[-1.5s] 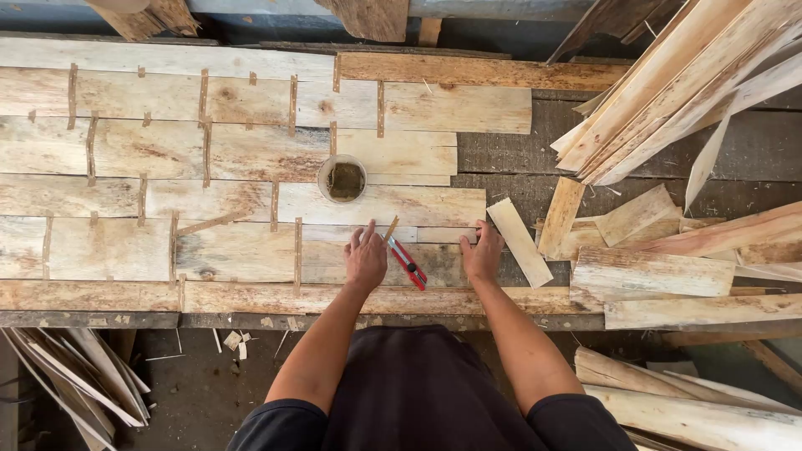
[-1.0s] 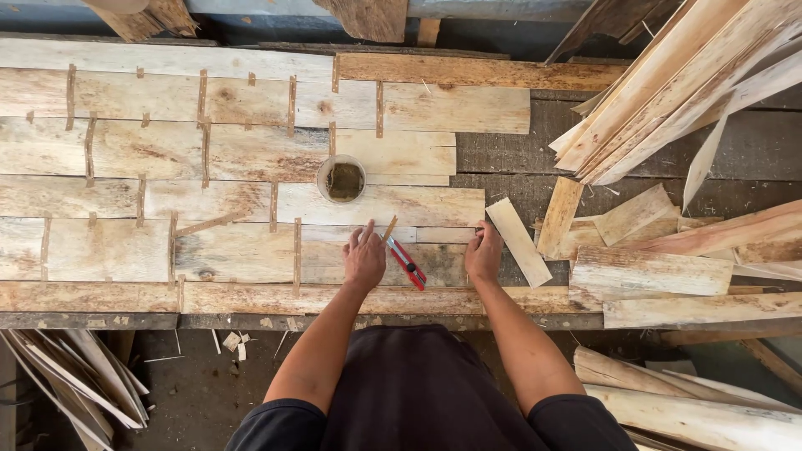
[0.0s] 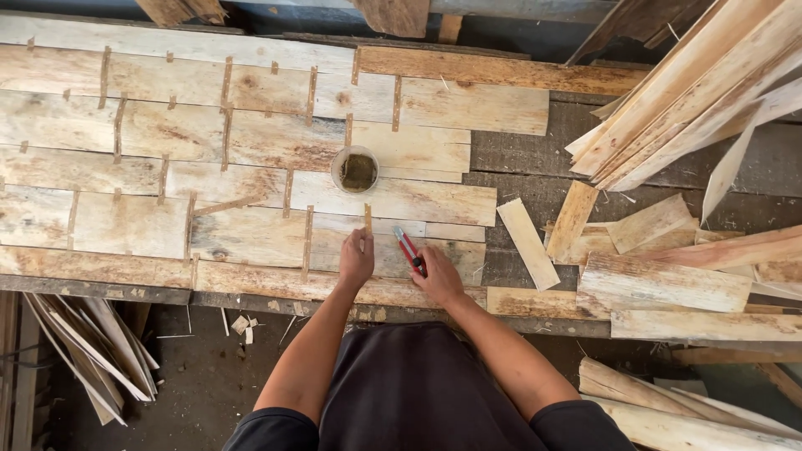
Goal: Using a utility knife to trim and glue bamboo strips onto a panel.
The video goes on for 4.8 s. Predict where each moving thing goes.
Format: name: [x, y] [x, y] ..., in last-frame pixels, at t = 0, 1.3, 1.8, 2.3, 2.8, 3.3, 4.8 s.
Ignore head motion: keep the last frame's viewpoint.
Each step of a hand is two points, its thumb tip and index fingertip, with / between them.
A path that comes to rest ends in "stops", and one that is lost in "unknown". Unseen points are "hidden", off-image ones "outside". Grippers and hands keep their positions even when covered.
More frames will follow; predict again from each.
red utility knife: [410, 251] [338, 247] [349, 250] [341, 242] [336, 249] stops
short brown tape strip: [367, 220] [332, 230] [359, 237] [389, 247] [446, 253] [460, 259] [398, 232]
pale rectangular bamboo strip: [528, 244] [528, 244] [528, 244] [528, 244] [528, 244] [529, 243] [466, 272]
left hand: [370, 235]/[366, 235] [332, 251]/[328, 253] [343, 250]/[339, 252] [376, 253]/[367, 258] [438, 261]/[434, 262] [461, 264]/[456, 263] [395, 249]/[391, 250]
right hand: [410, 274]/[420, 257] [335, 246]/[345, 237] [353, 238]/[355, 244] [395, 245]/[401, 255] [453, 256]/[459, 258] [520, 254]/[536, 237] [482, 251]/[482, 244]

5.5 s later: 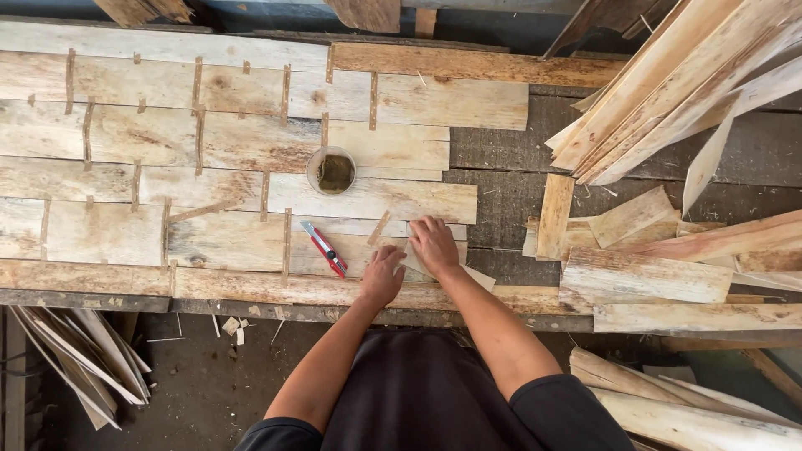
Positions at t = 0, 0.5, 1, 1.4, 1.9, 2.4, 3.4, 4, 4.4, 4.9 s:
red utility knife: [325, 249] [325, 249] [325, 249] [325, 249] [325, 249] [323, 245] [335, 249] [457, 263] [496, 267] [510, 266]
pale rectangular bamboo strip: [445, 268] [445, 268] [445, 268] [445, 268] [445, 268] [447, 266] [453, 261] [461, 259] [459, 261] [431, 216]
small narrow bamboo strip: [437, 231] [437, 230] [436, 232] [437, 231] [485, 227] [538, 192] stops
left hand: [403, 270]/[403, 256] [402, 272]/[403, 255] [401, 271]/[401, 255] [401, 271]/[401, 256] [376, 257]/[376, 254] [336, 253]/[315, 249] [348, 258]/[330, 250] [462, 278]/[457, 275] [437, 267]/[451, 240] [431, 241]/[429, 241]
right hand: [409, 242]/[413, 223] [411, 240]/[418, 229] [412, 239]/[415, 231] [408, 237]/[413, 229] [447, 213]/[444, 205] [420, 272]/[426, 241] [414, 270]/[412, 262] [454, 280]/[458, 266] [490, 269]/[495, 267] [499, 261]/[493, 257]

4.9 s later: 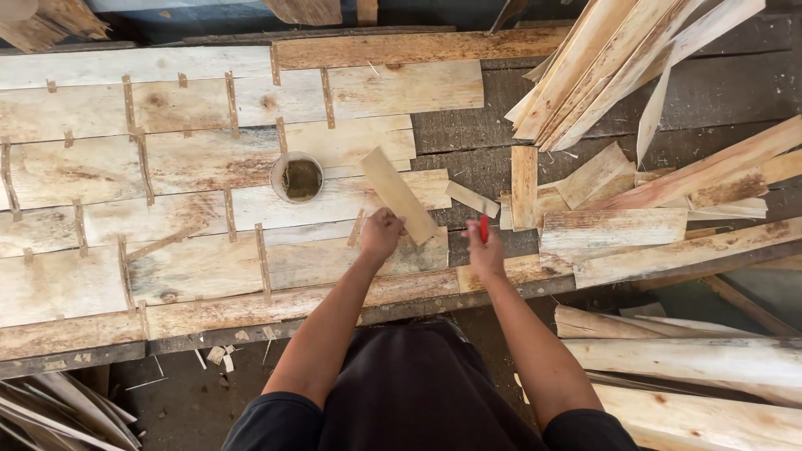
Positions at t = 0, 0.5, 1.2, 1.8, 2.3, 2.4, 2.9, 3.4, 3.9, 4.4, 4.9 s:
red utility knife: [484, 231] [469, 220] [472, 206] [488, 199] [484, 199] stops
pale rectangular bamboo strip: [399, 195] [393, 220] [413, 212] [434, 211] stops
left hand: [404, 220]/[402, 221] [406, 238]/[408, 239] [423, 227]/[421, 226] [410, 257]/[403, 226] [409, 257]/[406, 223] [407, 257]/[405, 223] [401, 260]/[405, 222] [409, 256]/[405, 222] stops
right hand: [473, 226]/[466, 224] [454, 223]/[453, 227] [458, 216]/[458, 215] [475, 206]/[477, 203] stops

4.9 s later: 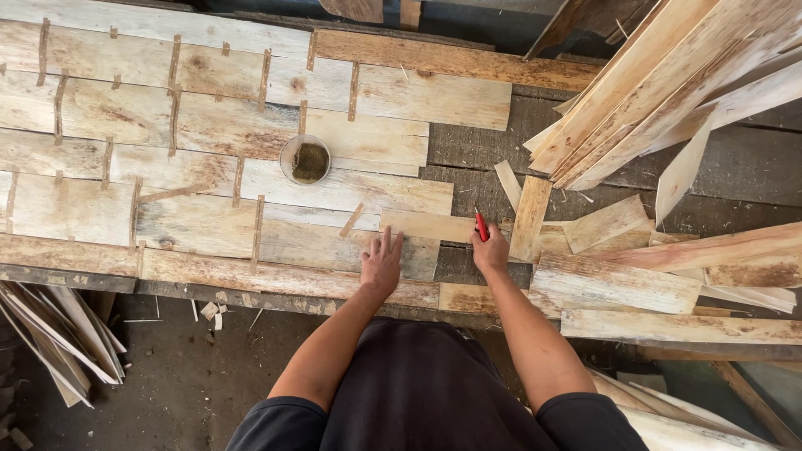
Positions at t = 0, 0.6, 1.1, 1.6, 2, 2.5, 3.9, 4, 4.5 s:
red utility knife: [482, 227] [480, 227] [448, 222] [403, 224] [398, 222] stops
right hand: [471, 230]/[479, 226] [469, 231]/[481, 227] [447, 223]/[445, 210] [404, 227]/[400, 213] stops

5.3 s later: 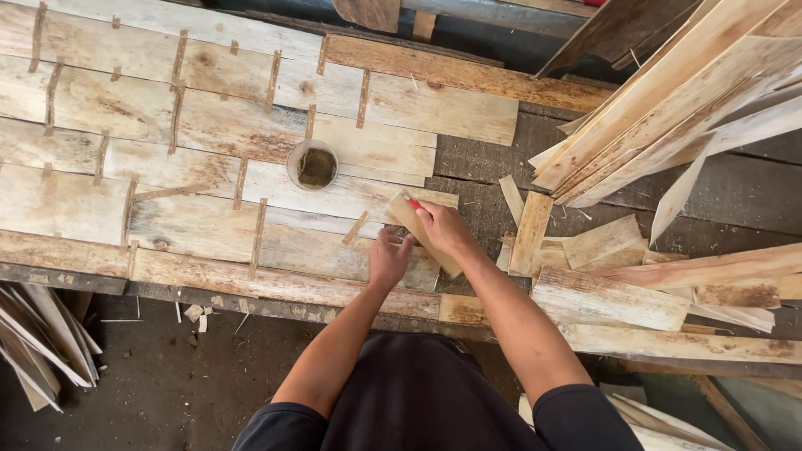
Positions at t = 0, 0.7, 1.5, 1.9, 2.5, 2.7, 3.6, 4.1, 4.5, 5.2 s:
red utility knife: [416, 207] [425, 213] [453, 216] [506, 200] [548, 224] [550, 224] [529, 235] [561, 235] [569, 239] [545, 252]
orange-brown speckled bamboo strip: [530, 233] [530, 233] [530, 233] [530, 233] [530, 232] [533, 233] [500, 241] [511, 240] stops
wide streaked beige bamboo piece: [601, 242] [601, 242] [601, 242] [601, 242] [601, 242] [601, 242] [601, 242] [601, 242] [616, 238] [569, 225]
left hand: [411, 238]/[395, 233] [408, 228]/[402, 229] [413, 234]/[408, 204] [424, 268]/[414, 225] [437, 242]/[435, 233] [468, 247]/[466, 241] [488, 248]/[480, 244] [506, 247]/[500, 225] [520, 249]/[517, 234] [523, 244]/[516, 242]
right hand: [420, 213]/[418, 205] [425, 220]/[427, 209] [442, 224]/[449, 220] [500, 211]/[512, 194] [534, 229]/[548, 223] [525, 232]/[555, 220] [516, 238]/[511, 238] [555, 239]/[558, 233] [565, 239]/[580, 230] [543, 251]/[553, 251]

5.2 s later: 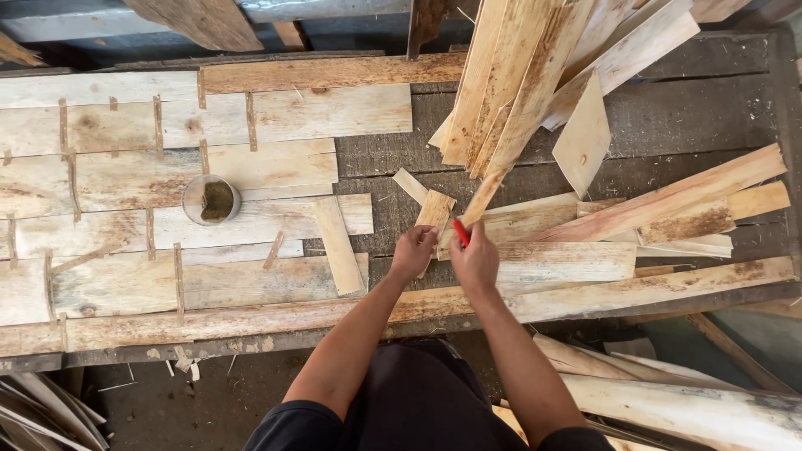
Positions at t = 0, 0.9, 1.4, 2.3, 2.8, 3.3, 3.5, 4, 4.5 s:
red utility knife: [460, 233] [401, 260] [370, 262] [359, 243] stops
wide streaked beige bamboo piece: [482, 200] [377, 243] [350, 278] [327, 246] stops
left hand: [435, 230]/[433, 230] [349, 258]/[355, 256] [329, 261]/[335, 261] [316, 250]/[316, 249] stops
right hand: [457, 233]/[468, 231] [390, 257]/[393, 257] [361, 263]/[367, 261] [346, 251]/[353, 250] [341, 254]/[354, 250] stops

